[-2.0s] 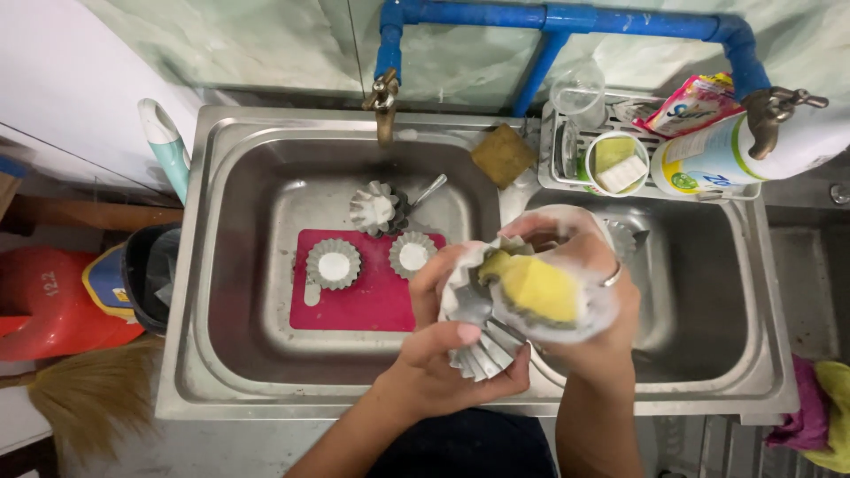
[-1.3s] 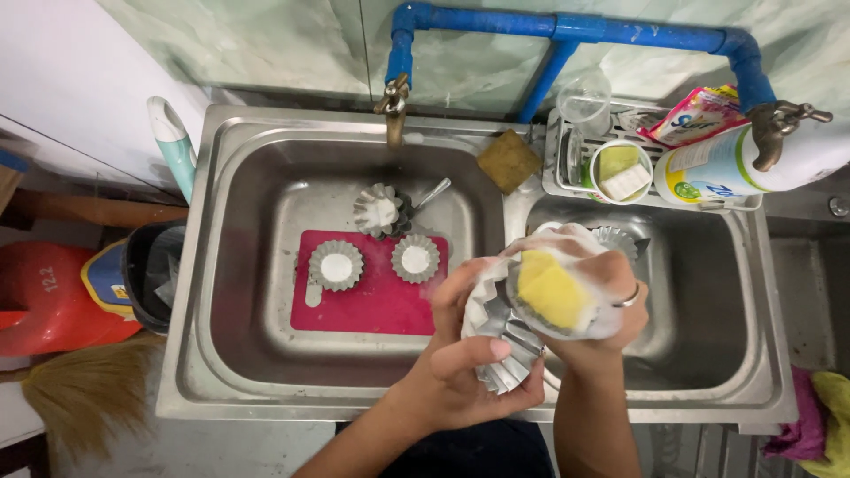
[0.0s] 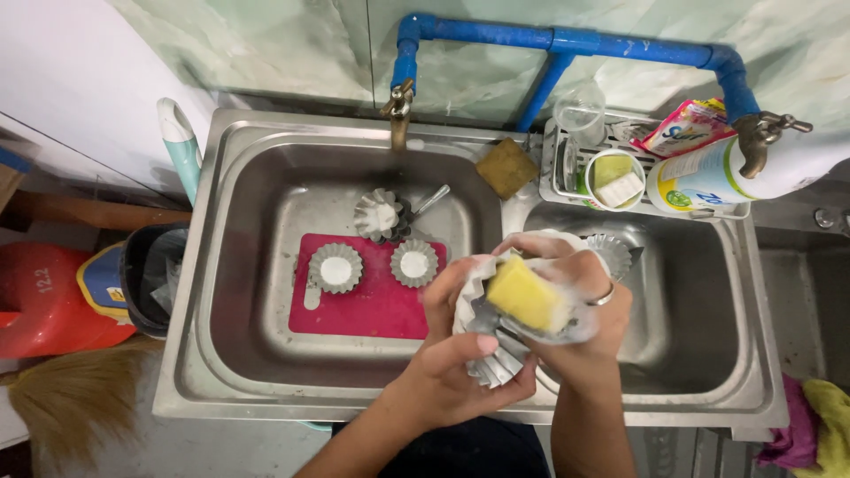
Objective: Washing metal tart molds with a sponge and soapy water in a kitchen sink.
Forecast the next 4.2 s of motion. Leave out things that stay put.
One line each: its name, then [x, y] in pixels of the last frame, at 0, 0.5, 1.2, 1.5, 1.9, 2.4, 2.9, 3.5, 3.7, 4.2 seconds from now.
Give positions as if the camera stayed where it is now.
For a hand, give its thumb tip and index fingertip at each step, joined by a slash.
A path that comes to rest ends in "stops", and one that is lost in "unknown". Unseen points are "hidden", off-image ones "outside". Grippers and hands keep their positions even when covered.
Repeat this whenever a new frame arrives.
yellow and green sponge: [529, 296] [605, 242] [536, 272] [510, 285] [506, 290] [555, 280] [565, 253] [517, 278] [521, 274] [566, 246]
fluted metal tart mold: [490, 323] [485, 309] [470, 301] [468, 305] [480, 313] [495, 312] [473, 295] [472, 299] [469, 299] [478, 291]
left hand: [528, 359]/[487, 341] [520, 351]/[447, 325] [512, 334]/[459, 328] [510, 347]/[473, 350] [516, 345]/[485, 346] [525, 343]/[508, 361] [505, 329]/[448, 323] [517, 337]/[470, 302] [508, 325]/[475, 327] [509, 322]/[467, 325]
right hand: [499, 308]/[539, 279] [562, 249]/[608, 233] [503, 283]/[531, 247] [486, 303]/[503, 260] [482, 314]/[506, 266] [503, 289]/[558, 255] [534, 267]/[561, 233] [474, 288]/[497, 231] [479, 275]/[499, 235] [522, 253]/[538, 222]

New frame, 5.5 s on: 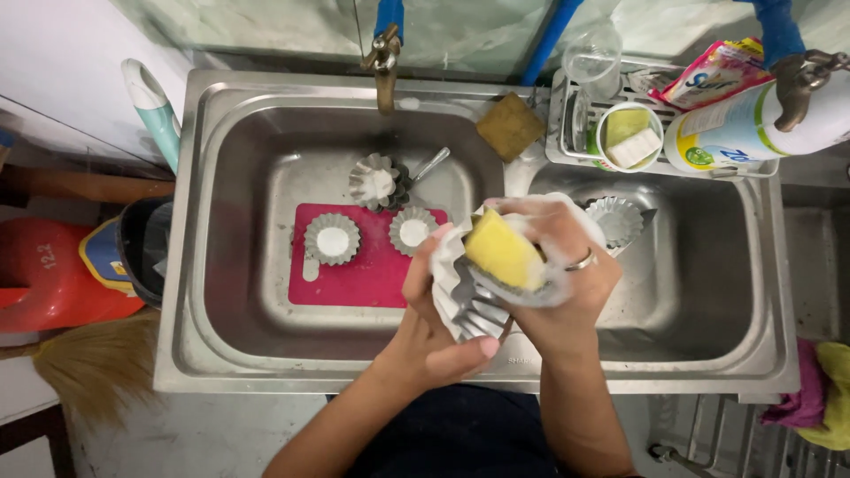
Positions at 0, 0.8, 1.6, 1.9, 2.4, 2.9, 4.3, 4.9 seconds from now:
yellow and green sponge: [503, 252] [541, 229] [542, 232] [574, 196] [540, 238] [529, 239] [556, 224] [503, 239]
fluted metal tart mold: [469, 285] [470, 277] [480, 280] [478, 262] [477, 273] [471, 277] stops
left hand: [495, 336]/[449, 278] [497, 299]/[457, 300] [515, 294]/[482, 330] [526, 289]/[460, 301] [488, 307]/[445, 257] [492, 277]/[470, 327] [516, 295]/[437, 275] [490, 285]/[476, 319]
right hand: [465, 258]/[503, 235] [497, 257]/[547, 216] [487, 239]/[561, 226] [530, 202]/[566, 191] [500, 268]/[544, 215] [477, 249]/[543, 223] [506, 239]/[566, 215] [481, 239]/[485, 210]

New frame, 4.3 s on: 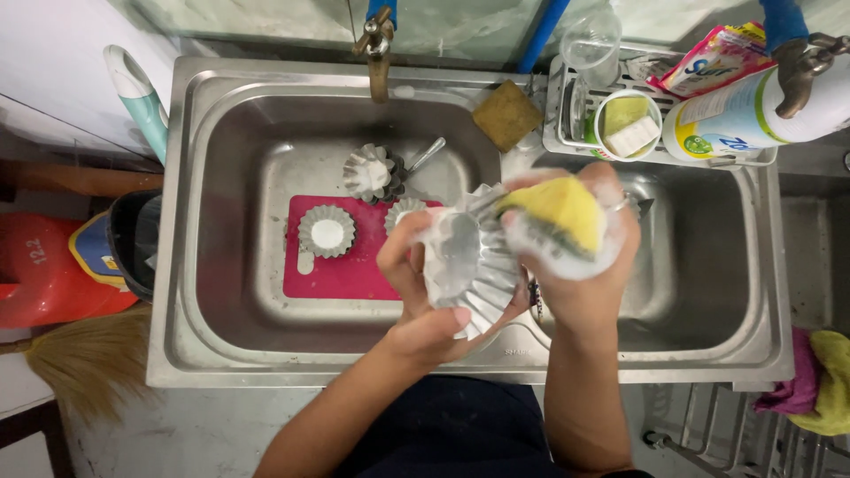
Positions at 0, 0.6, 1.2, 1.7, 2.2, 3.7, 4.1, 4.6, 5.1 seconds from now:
yellow and green sponge: [556, 215] [501, 231] [548, 198] [498, 226] [559, 185] [566, 205] [531, 223] [523, 226] [569, 197]
fluted metal tart mold: [471, 262] [467, 265] [466, 246] [464, 255] [475, 244] [470, 254] [463, 255] [463, 256] [470, 243]
left hand: [514, 288]/[434, 268] [488, 278]/[473, 313] [507, 263]/[450, 288] [513, 279]/[465, 297] [519, 267]/[454, 280] [503, 238]/[457, 314] [494, 285]/[460, 295] [463, 259]/[484, 311] [482, 279]/[476, 303]
right hand: [505, 230]/[566, 205] [479, 231]/[483, 201] [496, 213]/[536, 188] [462, 234]/[499, 197] [527, 202]/[581, 176] [511, 217]/[578, 205] [484, 241]/[530, 211] [483, 225]/[536, 226] [491, 223]/[544, 204]

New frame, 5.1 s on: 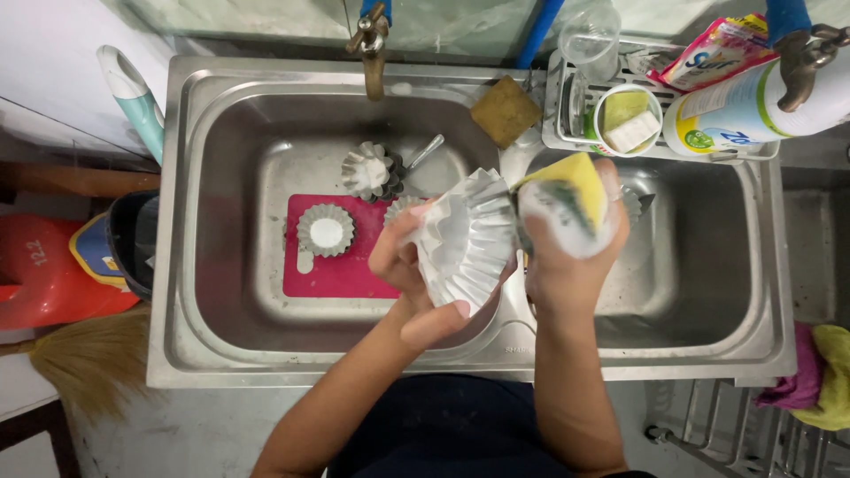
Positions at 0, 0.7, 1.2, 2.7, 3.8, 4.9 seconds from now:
yellow and green sponge: [567, 194] [521, 219] [560, 189] [513, 217] [596, 211] [474, 198]
fluted metal tart mold: [466, 242] [465, 256] [464, 237] [462, 243] [446, 189] [446, 221]
left hand: [479, 278]/[472, 303] [511, 282]/[482, 312] [517, 246]/[449, 288] [456, 237]/[436, 239] [473, 245]/[396, 166] [485, 259]/[428, 197]
right hand: [488, 222]/[542, 201] [470, 233]/[502, 200] [520, 212]/[532, 175] [474, 228]/[517, 194] [552, 227]/[604, 187] [460, 211]/[469, 180]

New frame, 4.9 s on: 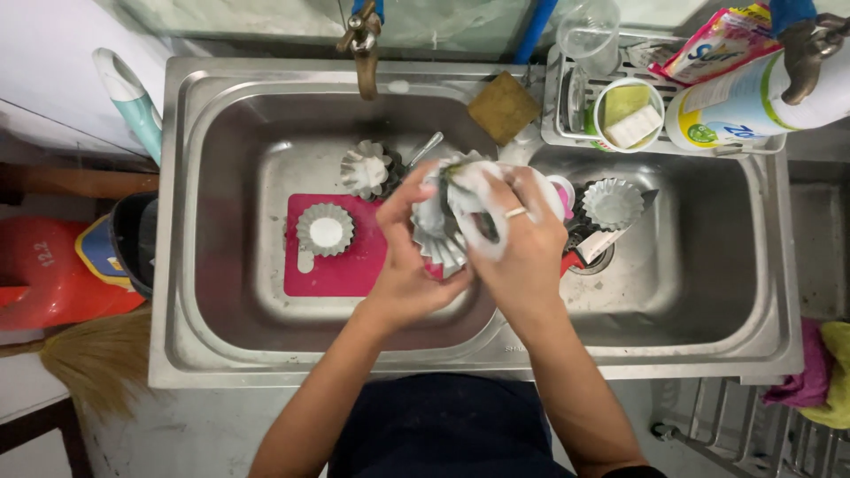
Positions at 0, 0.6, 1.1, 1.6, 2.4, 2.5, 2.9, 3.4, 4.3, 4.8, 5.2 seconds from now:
yellow and green sponge: [471, 193] [521, 192] [544, 211] [490, 244] [581, 305] [583, 301] [642, 260] [651, 249] [670, 318] [671, 331] [638, 300]
fluted metal tart mold: [444, 216] [441, 189] [467, 201] [470, 201] [537, 270] [545, 271] [624, 215] [613, 208] stops
fluted metal tart mold: [408, 223] [408, 223] [408, 223] [408, 223] [408, 223] [408, 223] [408, 223] [408, 223] [408, 223] [424, 235] [411, 221]
left hand: [483, 254]/[424, 192] [459, 233]/[412, 184] [423, 195]/[485, 218] [437, 204]/[485, 215] [534, 312]/[516, 274] [546, 317]/[534, 271] [514, 297]/[512, 249] [421, 283]/[414, 257] [398, 245]/[378, 243] [401, 230]/[395, 223] [391, 232]/[383, 225]
right hand: [458, 206]/[467, 175] [535, 195]/[551, 167] [533, 200]/[542, 151] [463, 255]/[484, 215] [556, 303]/[575, 273] [565, 298]/[586, 277] [630, 237]/[648, 243] [658, 220]/[657, 240] [696, 303]/[674, 289] [703, 318]/[676, 304] [671, 284]/[646, 266]

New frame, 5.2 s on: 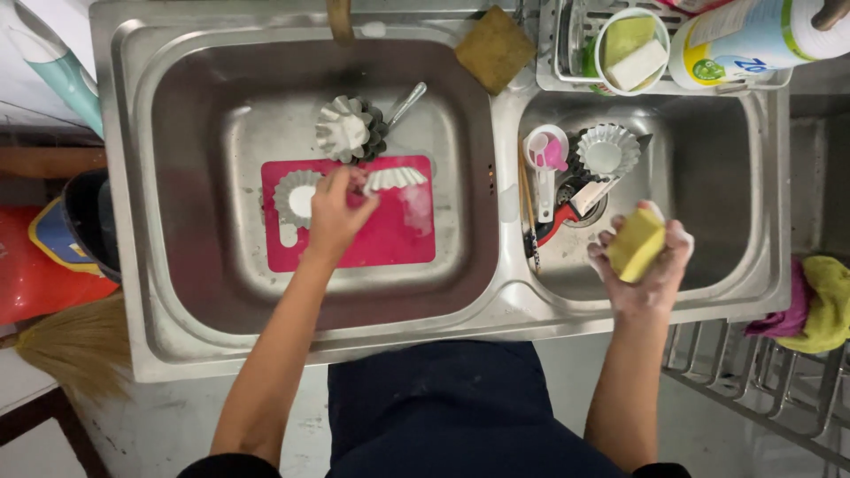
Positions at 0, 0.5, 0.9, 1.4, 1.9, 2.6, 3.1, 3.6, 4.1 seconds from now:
yellow and green sponge: [635, 243] [562, 223] [481, 170] [440, 164] [419, 199] [408, 179] [420, 183] [468, 165] [450, 184]
fluted metal tart mold: [394, 178] [381, 179] [410, 177] [397, 205] [391, 205] [391, 211] [403, 221] [414, 230] [406, 227]
left hand: [374, 192]/[365, 185] [363, 201]/[357, 198] [394, 209]/[391, 197] [349, 194]/[385, 130] [348, 197]/[389, 125] [361, 184]/[385, 146] [394, 206]/[391, 158] [395, 216]/[404, 171] [362, 199]/[406, 176]
right hand: [669, 224]/[642, 208] [582, 202]/[564, 170] [455, 186]/[477, 142] [418, 195]/[432, 146] [407, 204]/[455, 147] [382, 191]/[415, 152] [380, 193]/[417, 150] [413, 163]/[465, 143] [404, 212]/[429, 146]

